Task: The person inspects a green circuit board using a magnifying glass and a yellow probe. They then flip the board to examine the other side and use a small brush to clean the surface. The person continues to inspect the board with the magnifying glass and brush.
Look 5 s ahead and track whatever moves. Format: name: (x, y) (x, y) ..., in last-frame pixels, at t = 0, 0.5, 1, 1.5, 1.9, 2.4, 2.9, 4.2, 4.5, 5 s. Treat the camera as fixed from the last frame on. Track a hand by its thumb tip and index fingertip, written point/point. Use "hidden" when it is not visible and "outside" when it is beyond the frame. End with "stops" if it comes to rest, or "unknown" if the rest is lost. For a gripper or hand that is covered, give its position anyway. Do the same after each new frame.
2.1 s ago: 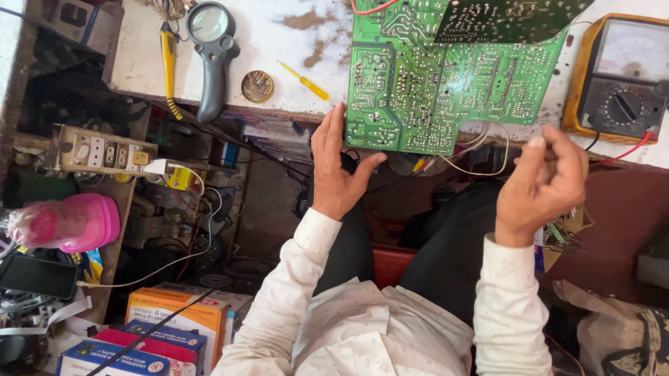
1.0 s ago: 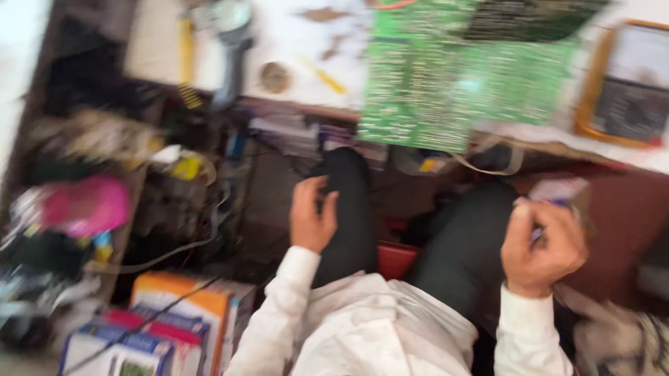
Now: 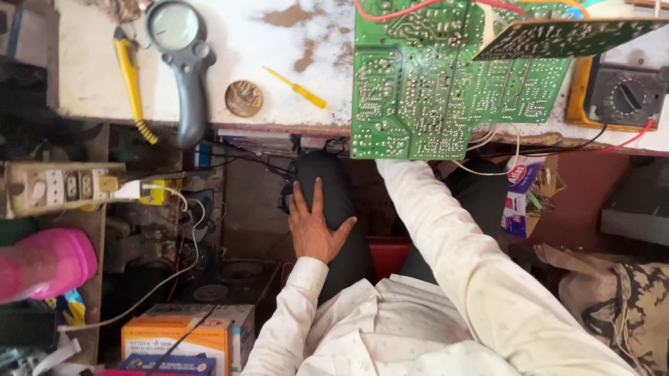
orange toothbrush: hidden hidden (381, 198) (401, 230) (425, 200) (430, 120) (417, 116) (433, 126) (443, 133) (453, 158)
left hand: (354, 221)/(317, 179) (353, 220)/(316, 179) (362, 218)/(355, 188) (395, 243)/(404, 223) (413, 222)/(419, 194) (396, 162)/(404, 163) stops
right hand: (376, 111)/(379, 107) (374, 105)/(379, 102) (392, 214)/(396, 212) (407, 249)/(410, 218) (427, 214)/(425, 200) (432, 138)/(436, 136) (419, 135)/(433, 153) (424, 140)/(440, 161) (434, 150)/(447, 172) (446, 172)/(454, 190)

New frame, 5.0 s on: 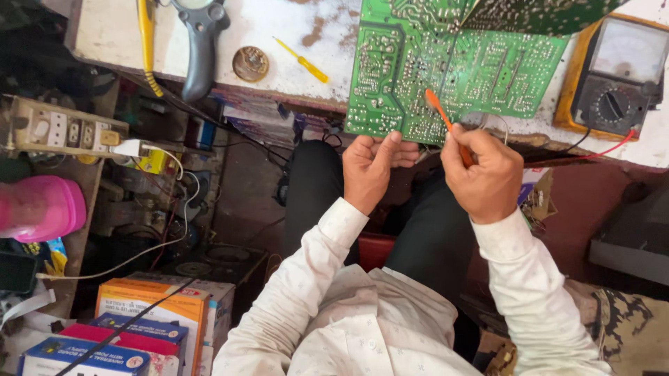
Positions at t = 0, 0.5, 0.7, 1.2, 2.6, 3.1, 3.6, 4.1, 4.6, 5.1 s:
grey magnifying glass: (202, 24) (202, 24) (202, 24) (202, 24) (202, 24) (202, 24) (202, 24) (211, 23) (388, 137) (390, 145)
thin yellow screwdriver probe: (301, 61) (301, 61) (301, 61) (301, 61) (375, 200) (423, 158) (437, 165) (466, 171) (449, 136) (419, 123)
orange toothbrush: (448, 125) (439, 157) (433, 166) (348, 188) (321, 187) (284, 137) (308, 25) (311, 42) stops
left hand: (394, 136)/(399, 140) (393, 139)/(402, 143) (393, 139)/(404, 143) (354, 180)/(372, 177) (337, 171)/(338, 182) (309, 127)/(296, 144) (317, 34)/outside (230, 53)/(201, 47) (391, 166)/(379, 139) (396, 171)/(379, 148)
right hand: (441, 139)/(448, 158) (441, 163)/(447, 169) (438, 167)/(446, 169) (360, 204)/(364, 194) (372, 197)/(365, 190) (431, 165)/(425, 155) (441, 171)/(440, 160) (486, 172)/(477, 156) (432, 122)/(438, 116) (398, 113)/(409, 109)

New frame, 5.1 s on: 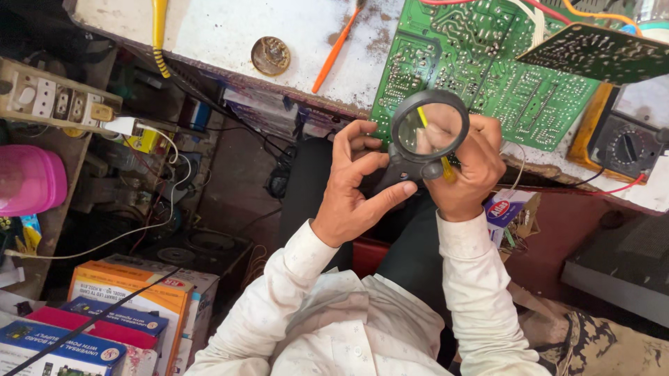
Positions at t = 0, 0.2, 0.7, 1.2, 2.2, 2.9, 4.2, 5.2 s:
thin yellow screwdriver probe: (436, 143) (435, 149) (430, 151) (429, 151) (427, 152) (431, 150) (454, 126) (441, 144)
right hand: (421, 132)/(433, 130) (414, 128)/(423, 122) (408, 122)/(418, 113) (408, 122)/(417, 113) (411, 128)/(419, 112) (413, 127)/(425, 114) (426, 121)/(439, 111) (421, 130)/(433, 114)

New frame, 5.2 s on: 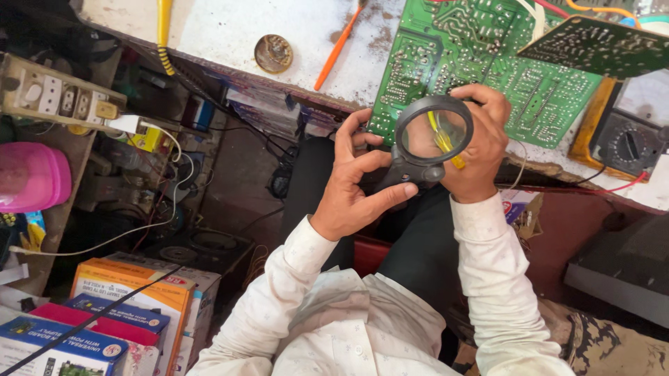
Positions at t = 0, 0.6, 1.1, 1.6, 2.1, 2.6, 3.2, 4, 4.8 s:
thin yellow screwdriver probe: (444, 142) (445, 147) (445, 148) (453, 141) (455, 137) (469, 121) (468, 111) (469, 118) (465, 134)
right hand: (424, 128)/(437, 111) (419, 129)/(431, 115) (421, 128)/(431, 118) (428, 122)/(436, 113) (431, 122)/(442, 108) (436, 105)/(447, 104) (432, 105)/(447, 99) (433, 109)/(450, 101) (431, 118)/(447, 109)

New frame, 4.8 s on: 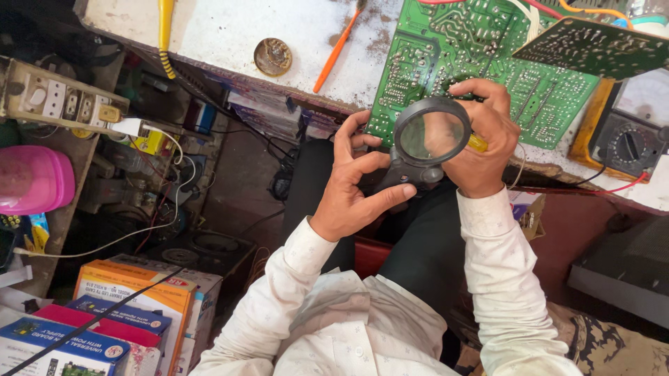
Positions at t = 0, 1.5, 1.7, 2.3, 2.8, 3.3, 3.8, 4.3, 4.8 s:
grey magnifying glass: (412, 170) (410, 168) (409, 169) (321, 157) (264, 185) (300, 179) (307, 178) (302, 180) (277, 178)
thin yellow screwdriver probe: (463, 135) (462, 138) (462, 141) (400, 124) (339, 66) (452, 168) (441, 165) (445, 169) (312, 77)
orange toothbrush: (339, 46) (339, 46) (339, 46) (339, 46) (336, 47) (446, 120) (439, 119) (452, 124) (326, 52)
left hand: (412, 194)/(393, 171) (409, 194)/(391, 171) (409, 194)/(391, 171) (333, 180)/(328, 152) (280, 200)/(276, 184) (313, 198)/(312, 179) (320, 199)/(317, 178) (315, 201)/(313, 183) (292, 196)/(291, 179)
right hand: (430, 119)/(445, 109) (425, 117)/(440, 112) (426, 118)/(442, 111) (398, 126)/(385, 110) (339, 77)/(364, 32) (440, 147)/(450, 122) (427, 143)/(430, 127) (435, 146)/(438, 146) (327, 79)/(330, 42)

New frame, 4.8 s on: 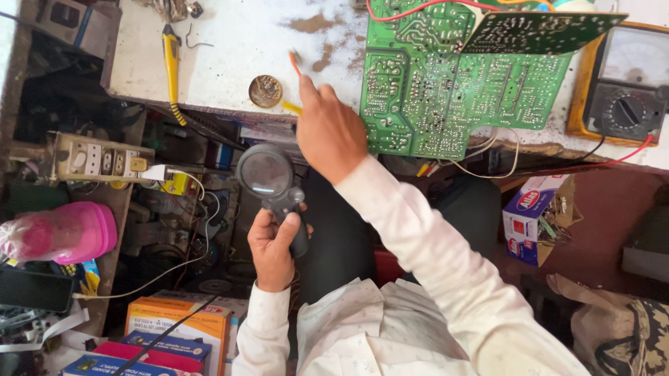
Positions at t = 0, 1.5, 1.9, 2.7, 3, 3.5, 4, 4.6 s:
grey magnifying glass: (279, 203) (414, 147) (415, 149) (416, 150) (414, 151) (291, 154) (267, 162) (249, 185)
thin yellow screwdriver probe: (296, 110) (448, 120) (446, 125) (443, 131) (445, 134) (398, 167) (363, 190) (296, 64)
orange toothbrush: (305, 86) (294, 71) (294, 71) (294, 71) (294, 71) (294, 71) (294, 71) (303, 59)
left hand: (294, 217)/(292, 202) (413, 169)/(392, 148) (414, 171)/(394, 149) (415, 171)/(394, 149) (414, 173)/(393, 151) (324, 173)/(308, 155) (316, 189)/(285, 163) (290, 197)/(269, 184)
right hand: (309, 109)/(307, 77) (427, 103)/(440, 99) (420, 104)/(429, 97) (418, 107)/(426, 95) (421, 110)/(431, 108) (375, 164)/(394, 161) (340, 198)/(351, 187) (300, 71)/(310, 63)

